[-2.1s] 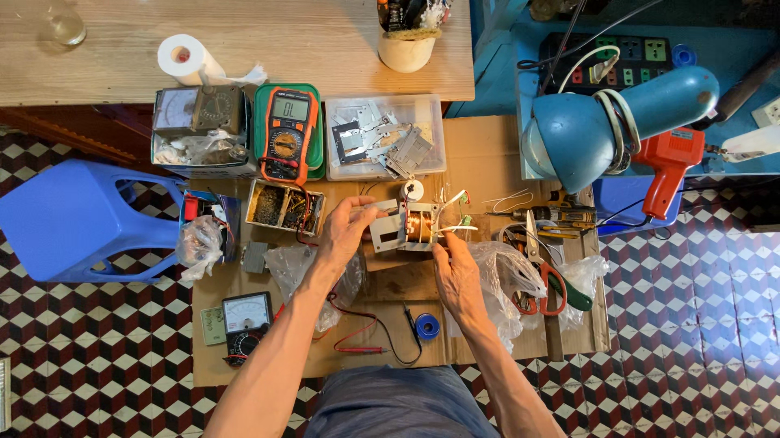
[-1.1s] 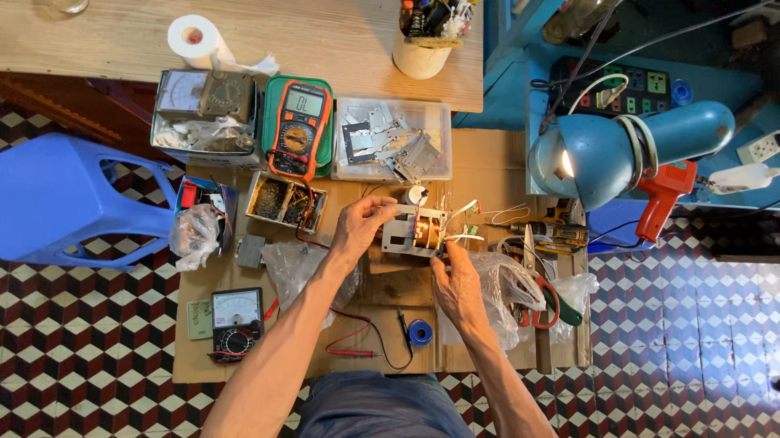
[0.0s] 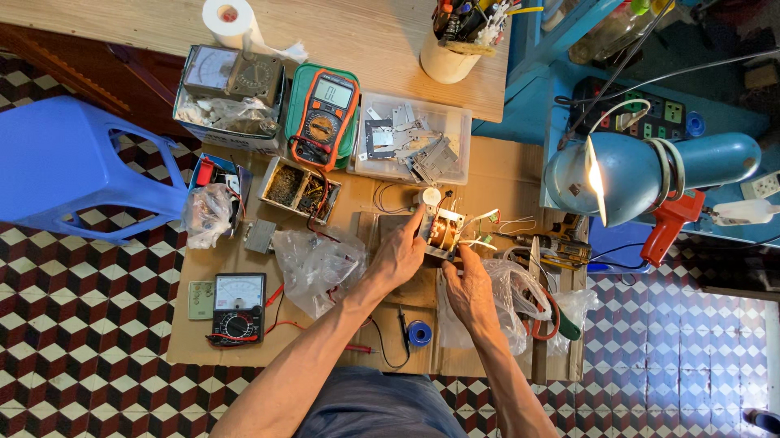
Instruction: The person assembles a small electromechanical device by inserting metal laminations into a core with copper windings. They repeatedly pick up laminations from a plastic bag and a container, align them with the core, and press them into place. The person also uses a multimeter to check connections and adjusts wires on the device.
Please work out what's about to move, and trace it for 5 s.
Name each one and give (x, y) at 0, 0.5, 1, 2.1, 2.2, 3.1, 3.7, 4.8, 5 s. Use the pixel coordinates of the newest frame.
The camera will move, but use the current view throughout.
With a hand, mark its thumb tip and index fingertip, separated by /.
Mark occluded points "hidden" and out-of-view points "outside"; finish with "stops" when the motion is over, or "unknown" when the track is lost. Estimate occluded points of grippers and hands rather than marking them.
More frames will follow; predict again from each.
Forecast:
transformer with copper windings: (444, 234) (442, 235) (438, 237) (424, 245) stops
clear plastic bag: (512, 298) (512, 298) (512, 298) (512, 298) (512, 298) (512, 298) (512, 298) (487, 304) (473, 312)
left hand: (409, 248)/(409, 217) (426, 265)/(416, 222) (427, 234)/(420, 223) (438, 143)/(436, 137) (438, 141)/(435, 137) (413, 104)/(410, 107) (562, 291)/(559, 287) (488, 302)/(522, 263) (478, 299)/(519, 263)
right hand: (448, 263)/(454, 243) (453, 261)/(453, 247) (466, 238)/(458, 234) (502, 146)/(496, 145) (491, 139)/(486, 139) (520, 176)/(511, 174) (578, 265)/(569, 259) (506, 336)/(495, 324) (487, 303)/(486, 295)

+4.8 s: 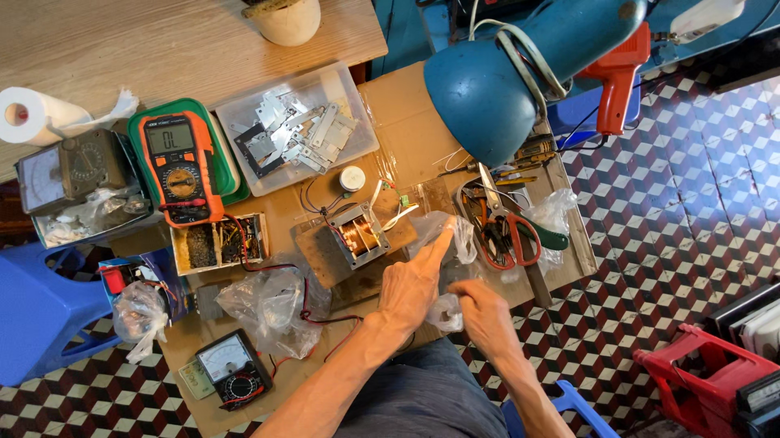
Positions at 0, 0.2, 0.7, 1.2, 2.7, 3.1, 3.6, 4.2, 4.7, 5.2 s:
clear plastic bag: (446, 262) (444, 272) (446, 274) (463, 280) (498, 305) (466, 292) (478, 311) (508, 345) (508, 345) (462, 288)
stack of metal laminations: hidden hidden hidden hidden hidden hidden (529, 305) (460, 303) (384, 320) (376, 326)
left hand: (432, 274)/(444, 221) (419, 277)/(439, 225) (420, 326)/(420, 325) (428, 332)/(433, 328) (428, 363)/(439, 357) (418, 334)/(416, 332) (441, 355)/(436, 343) (459, 327)/(464, 318) (381, 319)/(390, 307) (376, 326)/(384, 315)
right hand: (469, 294)/(456, 284) (452, 256)/(449, 246) (440, 263)/(442, 244) (477, 262)/(478, 253) (508, 265)/(513, 264) (483, 259)/(494, 253) (550, 308)/(553, 304) (489, 321)/(481, 303) (497, 287)/(487, 285) (444, 261)/(452, 244)

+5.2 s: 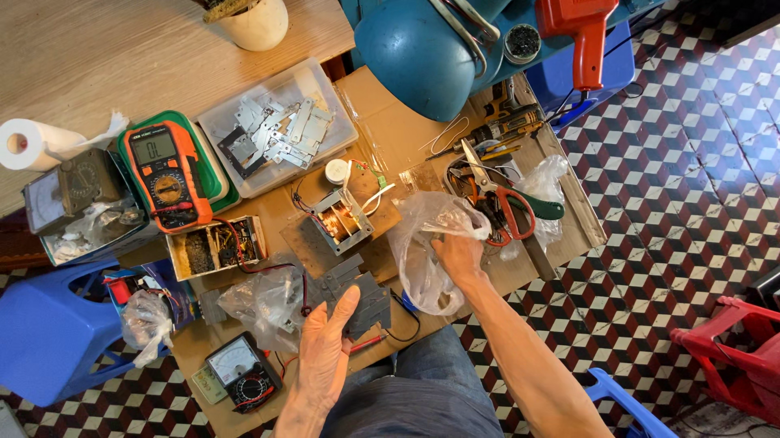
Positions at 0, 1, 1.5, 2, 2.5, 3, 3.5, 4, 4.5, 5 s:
clear plastic bag: (433, 247) (432, 262) (403, 251) stops
stack of metal laminations: (353, 296) (357, 307) (332, 301) (275, 255) (278, 252) (289, 227) stops
E-shaped metal lamination: hidden hidden (505, 258) (422, 292) (393, 280) (387, 292) (370, 295) (403, 217) (395, 209) (381, 193)
E-shaped metal lamination: hidden hidden hidden hidden hidden (250, 262) (228, 262) (246, 253) (268, 245) (274, 226)
left hand: (351, 294)/(361, 285) (358, 306)/(371, 300) (330, 302)/(339, 291) (266, 259)/(279, 253) (273, 254)/(278, 246) (237, 263)/(247, 252) (207, 263)/(214, 255) (230, 242)/(244, 234) (241, 259)/(239, 247) (249, 251)/(253, 243)
right hand: (434, 238)/(441, 220) (464, 235)/(462, 232) (518, 260)/(518, 254) (433, 274)/(423, 277) (402, 277)/(391, 260) (386, 269)/(374, 270) (399, 297)/(339, 284) (395, 214)/(390, 213) (401, 205)/(394, 205) (393, 192)/(387, 182)

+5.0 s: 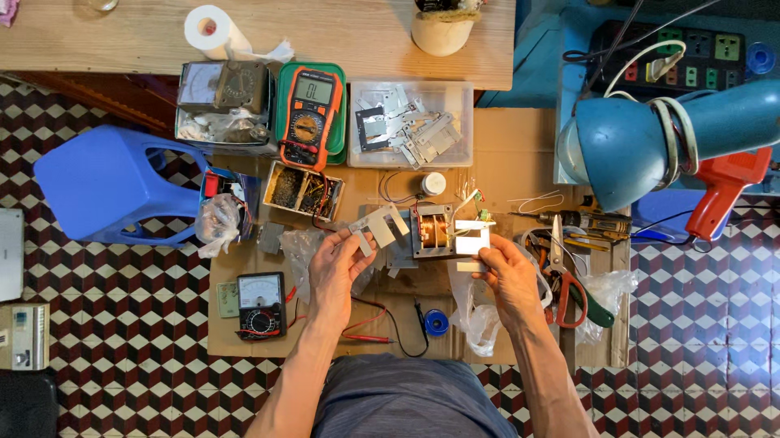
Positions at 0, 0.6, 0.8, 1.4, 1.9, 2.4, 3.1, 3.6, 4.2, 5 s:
E-shaped metal lamination: (473, 245) (468, 235) (463, 233) (458, 227) (447, 229) hidden hidden hidden hidden hidden
E-shaped metal lamination: (379, 227) (394, 242) (401, 233) (404, 231) (409, 231) hidden hidden hidden hidden hidden
E-shaped metal lamination: hidden hidden hidden hidden hidden hidden (365, 248) (340, 249) (317, 240) (314, 245)
left hand: (352, 238)/(353, 230) (377, 244)/(376, 235) (386, 245)/(386, 239) (391, 245)/(388, 239) (394, 248)/(393, 242) (410, 266)/(407, 236) (363, 244)/(361, 246) (328, 245)/(327, 250) (297, 249)/(303, 253) (295, 252)/(303, 254)
right hand: (486, 251)/(481, 238) (480, 236)/(482, 221) (477, 232)/(478, 217) (471, 229)/(469, 218) (458, 234)/(454, 220) (458, 252)/(454, 217) (384, 283)/(388, 252) (393, 281)/(388, 257) (369, 249)/(366, 205) (378, 290)/(361, 252)

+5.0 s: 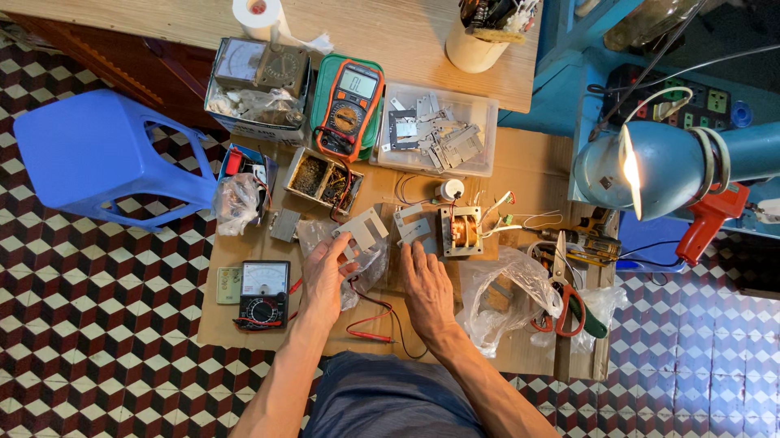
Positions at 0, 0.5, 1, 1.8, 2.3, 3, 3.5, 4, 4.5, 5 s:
E-shaped metal lamination: (361, 231) (374, 254) (430, 275) (434, 258) (443, 251) (448, 237) (453, 235) (456, 231) stops
E-shaped metal lamination: (418, 234) (482, 307) (529, 264) (522, 250) (512, 241) (506, 237) (502, 233) (497, 229) stops
left hand: (343, 236)/(346, 240) (361, 259)/(360, 250) (422, 300)/(415, 290) (429, 281)/(418, 272) (434, 274)/(426, 267) (439, 261)/(431, 254) (444, 257)/(434, 248) (446, 251)/(438, 246) (449, 247)/(443, 239) (452, 243)/(447, 235)
right hand: (418, 282)/(408, 242) (505, 307)/(500, 296) (544, 273)/(535, 267) (540, 258)/(531, 254) (528, 251)/(518, 246) (522, 246)/(513, 244) (519, 243)/(508, 238) (512, 241)/(504, 233) stops

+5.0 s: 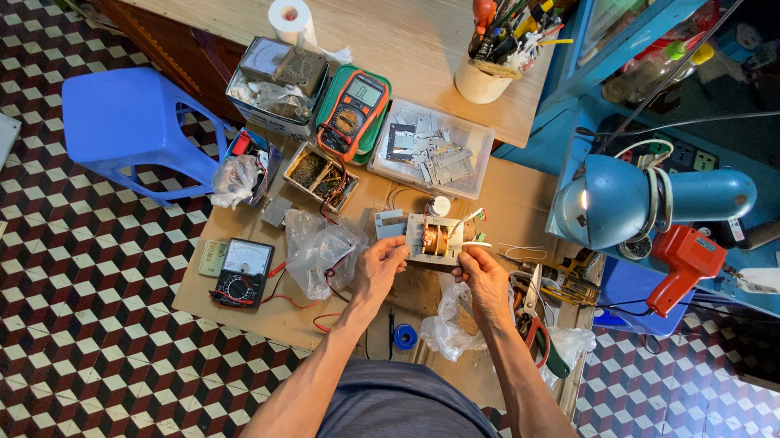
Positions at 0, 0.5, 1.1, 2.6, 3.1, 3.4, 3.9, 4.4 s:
E-shaped metal lamination: (389, 224) (389, 224) (389, 224) (389, 224) (389, 224) (389, 224) (375, 246) (449, 302)
left hand: (405, 248)/(405, 241) (396, 247)/(398, 242) (386, 247)/(388, 244) (398, 246)/(399, 241) (410, 272)/(408, 241) (397, 255)/(392, 230) (373, 234)/(363, 242) (413, 258)/(408, 268)
right hand: (462, 255)/(458, 249) (466, 255)/(459, 249) (465, 256)/(459, 250) (451, 261)/(452, 249) (450, 268)/(449, 259) (452, 268)/(454, 247) (407, 295)/(413, 271) (471, 316)/(465, 304)

